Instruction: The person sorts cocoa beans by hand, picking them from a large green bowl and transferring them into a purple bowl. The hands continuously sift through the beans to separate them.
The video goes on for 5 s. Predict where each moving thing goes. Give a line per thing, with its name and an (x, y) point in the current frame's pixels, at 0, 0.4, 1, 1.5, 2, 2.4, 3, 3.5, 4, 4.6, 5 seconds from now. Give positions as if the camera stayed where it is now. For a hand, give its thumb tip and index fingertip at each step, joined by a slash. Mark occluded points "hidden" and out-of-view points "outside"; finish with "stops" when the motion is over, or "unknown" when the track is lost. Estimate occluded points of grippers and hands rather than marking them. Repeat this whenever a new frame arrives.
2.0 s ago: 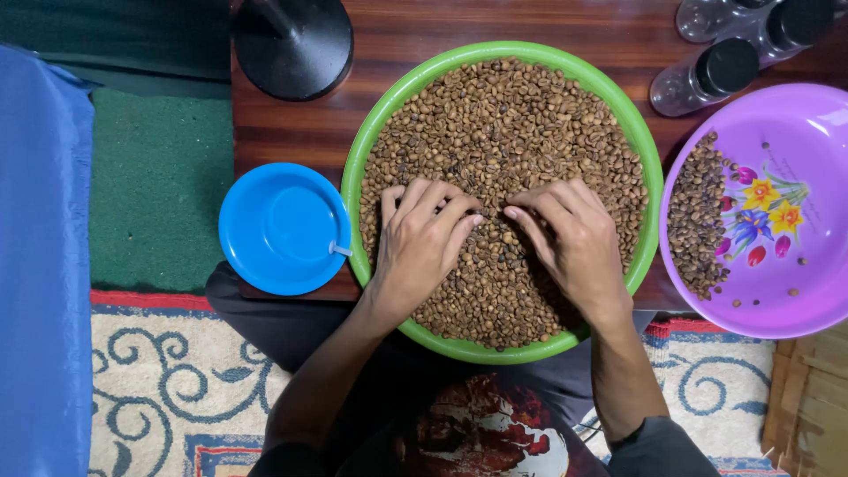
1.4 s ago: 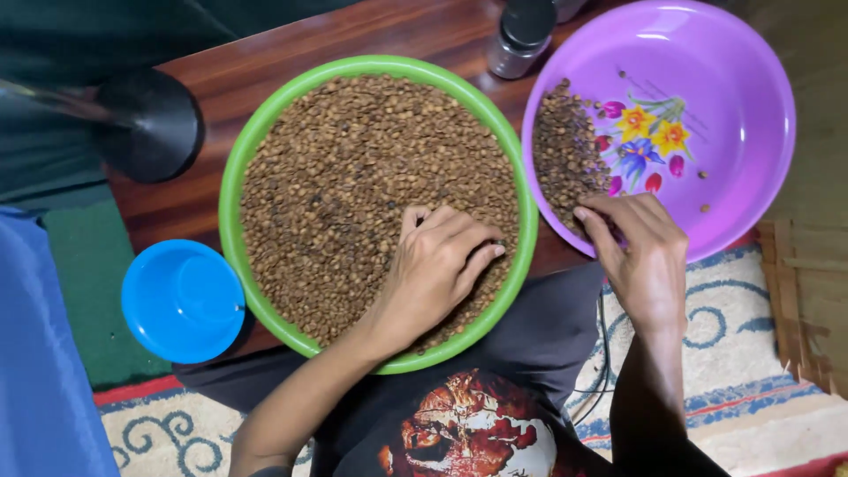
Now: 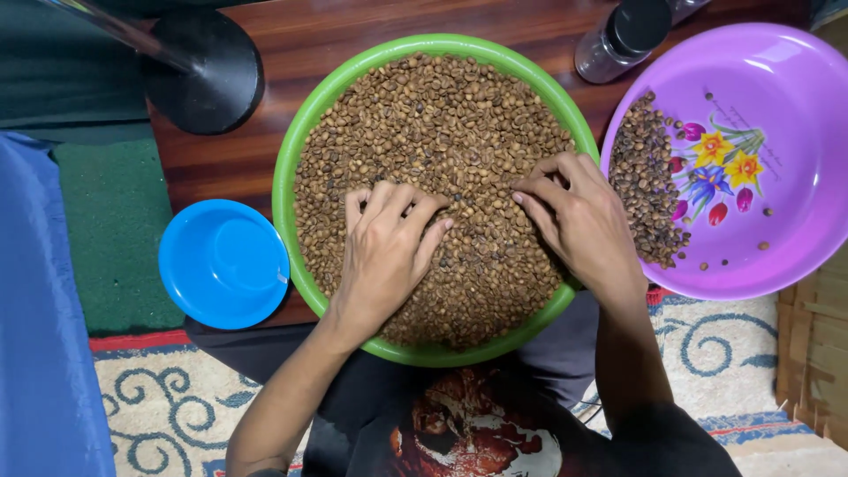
left hand: (449, 221)/(447, 209) (449, 202)/(453, 198) (470, 213)/(464, 206) (514, 234)/(517, 230) (646, 255)/(643, 245) (630, 248)/(627, 236) (463, 261)/(452, 236) (446, 204)/(439, 180) (428, 213)/(425, 204) (409, 243)/(412, 235) (401, 245)/(404, 238)
right hand: (516, 195)/(515, 189) (529, 193)/(535, 193) (525, 216)/(532, 201) (580, 241)/(577, 230) (670, 247)/(677, 237) (662, 249)/(677, 230) (539, 229)/(533, 217) (510, 173)/(510, 162) (506, 182)/(513, 163) (468, 235)/(471, 226) (441, 278)/(440, 258)

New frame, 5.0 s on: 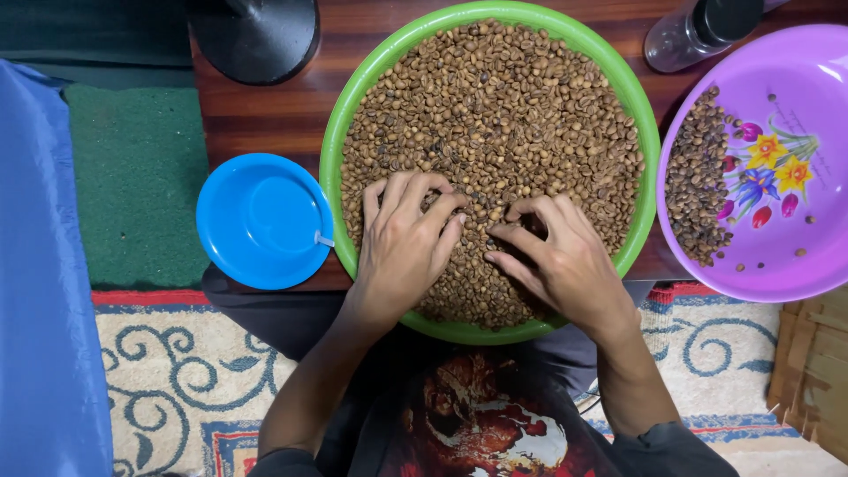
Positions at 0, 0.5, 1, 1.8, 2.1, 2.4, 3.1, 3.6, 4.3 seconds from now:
dark cocoa bean: hidden (512, 217) (534, 207) (716, 228) hidden hidden hidden hidden hidden
left hand: (462, 215)/(463, 209) (460, 206)/(466, 202) (466, 198)/(473, 192) (684, 253)/(664, 238) (736, 245)/(737, 219) (659, 253)/(650, 222) (481, 245)/(474, 228) (477, 213)/(481, 205) (479, 220)/(482, 210)
right hand: (494, 253)/(494, 233) (513, 227)/(517, 209) (535, 214)/(538, 199) (722, 228)/(730, 220) (749, 245)/(762, 232) (696, 239)/(696, 231) (557, 241)/(555, 222) (511, 226)/(514, 211) (511, 223)/(515, 205)

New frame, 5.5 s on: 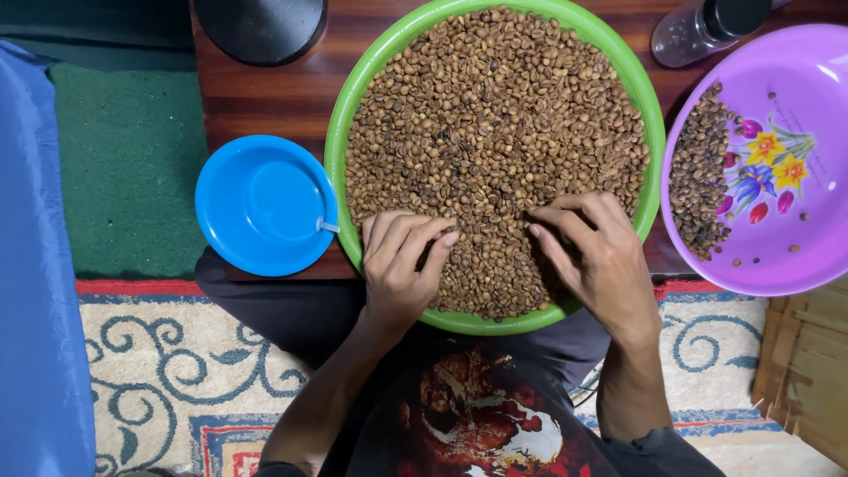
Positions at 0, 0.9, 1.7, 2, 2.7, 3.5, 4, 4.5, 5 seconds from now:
dark cocoa bean: (454, 229) (451, 228) (461, 236) (552, 249) hidden hidden hidden hidden hidden
left hand: (454, 234)/(454, 223) (453, 231)/(447, 219) (462, 240)/(461, 228) (557, 257)/(555, 242) (718, 242)/(722, 205) (504, 225)/(503, 212) (501, 234)/(498, 220) (510, 238)/(510, 226) (537, 238)/(541, 232)
right hand: (534, 228)/(532, 216) (537, 232)/(533, 221) (513, 239)/(511, 231) (590, 241)/(586, 237) (744, 240)/(750, 229) (586, 230)/(583, 217) (562, 240)/(561, 226) (577, 228)/(578, 219) (584, 236)/(585, 225)

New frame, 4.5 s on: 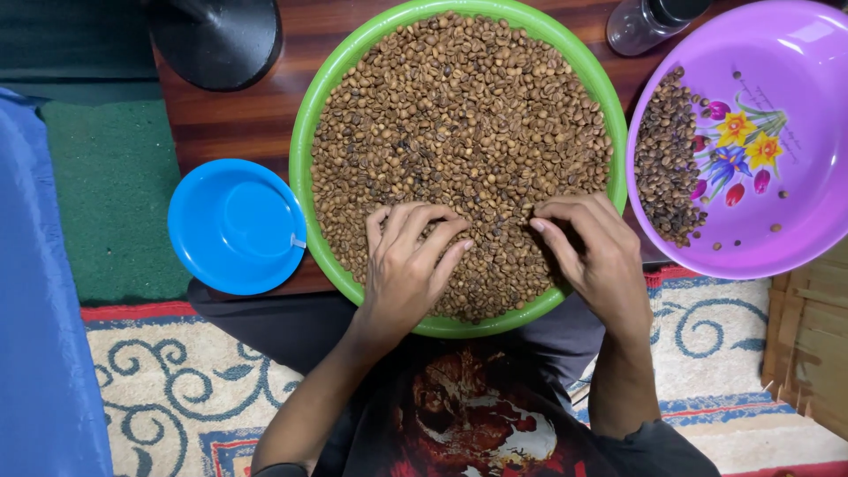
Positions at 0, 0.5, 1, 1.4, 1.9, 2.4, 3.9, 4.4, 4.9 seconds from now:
left hand: (469, 239)/(469, 227) (498, 238)/(502, 231) (485, 231)/(482, 228) (467, 236)/(466, 226) (495, 248)/(494, 238) (683, 241)/(687, 234) (419, 208)/(413, 197) (418, 200)/(415, 187) (414, 202)/(411, 197)
right hand: (534, 224)/(535, 215) (542, 232)/(542, 221) (527, 235)/(522, 223) (500, 234)/(495, 222) (527, 231)/(524, 223) (696, 212)/(703, 211) (491, 210)/(492, 197) (474, 202)/(483, 198) (465, 195)/(466, 187)

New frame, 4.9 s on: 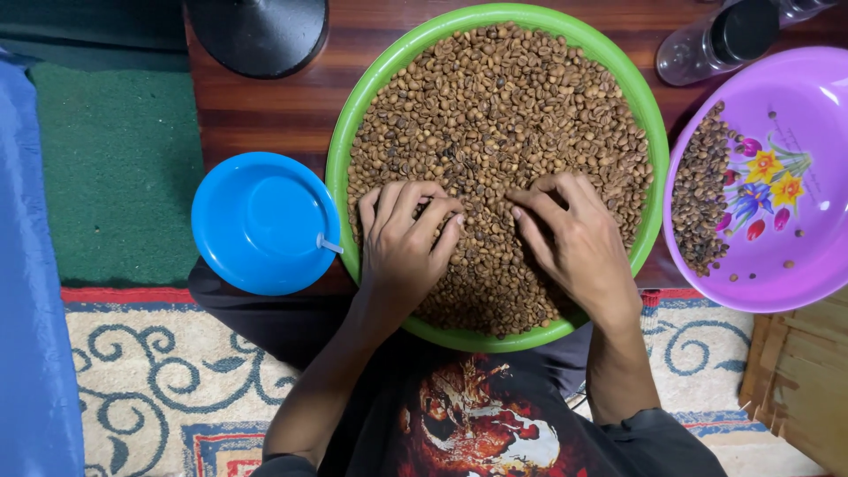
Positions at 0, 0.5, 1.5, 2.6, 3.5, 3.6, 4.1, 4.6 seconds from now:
left hand: (462, 213)/(459, 207) (443, 210)/(441, 201) (483, 173)/(480, 166) (738, 265)/(711, 257) (508, 256)/(502, 245) (506, 248)/(498, 237) (515, 199)/(513, 187) (522, 190)/(522, 186)
right hand: (514, 210)/(512, 201) (481, 196)/(481, 189) (536, 206)/(542, 195) (735, 256)/(750, 250) (589, 236)/(577, 224) (595, 220)/(586, 203) (560, 198)/(558, 186) (568, 194)/(569, 181)

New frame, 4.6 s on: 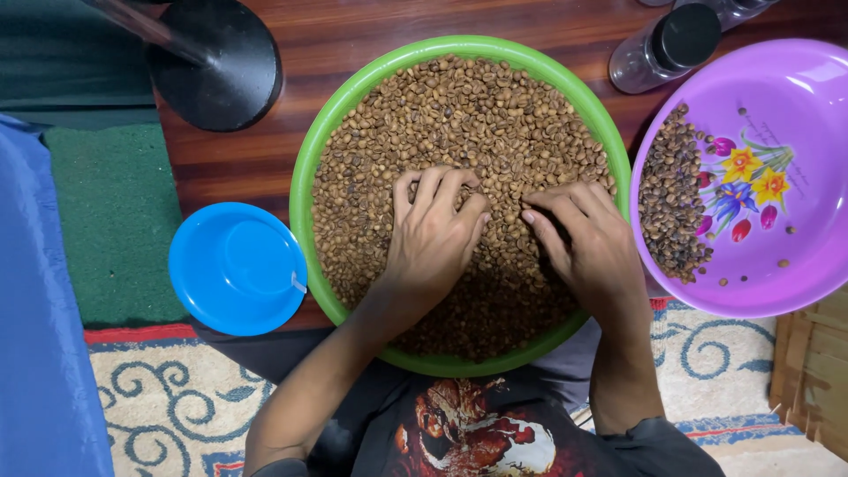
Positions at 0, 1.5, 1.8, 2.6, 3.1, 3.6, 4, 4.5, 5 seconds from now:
left hand: (481, 213)/(481, 209) (405, 267)/(403, 241) (404, 269)/(399, 240) (381, 248)/(379, 237) (385, 202)/(391, 197) (463, 257)/(465, 246) (609, 270)/(602, 265) (699, 282)/(728, 237) (524, 277)/(518, 262)
right hand: (524, 215)/(525, 202) (458, 288)/(448, 266) (460, 274)/(452, 252) (441, 244)/(439, 238) (448, 240)/(450, 230) (494, 255)/(506, 241) (651, 266)/(661, 261) (707, 271)/(716, 259) (569, 280)/(554, 266)

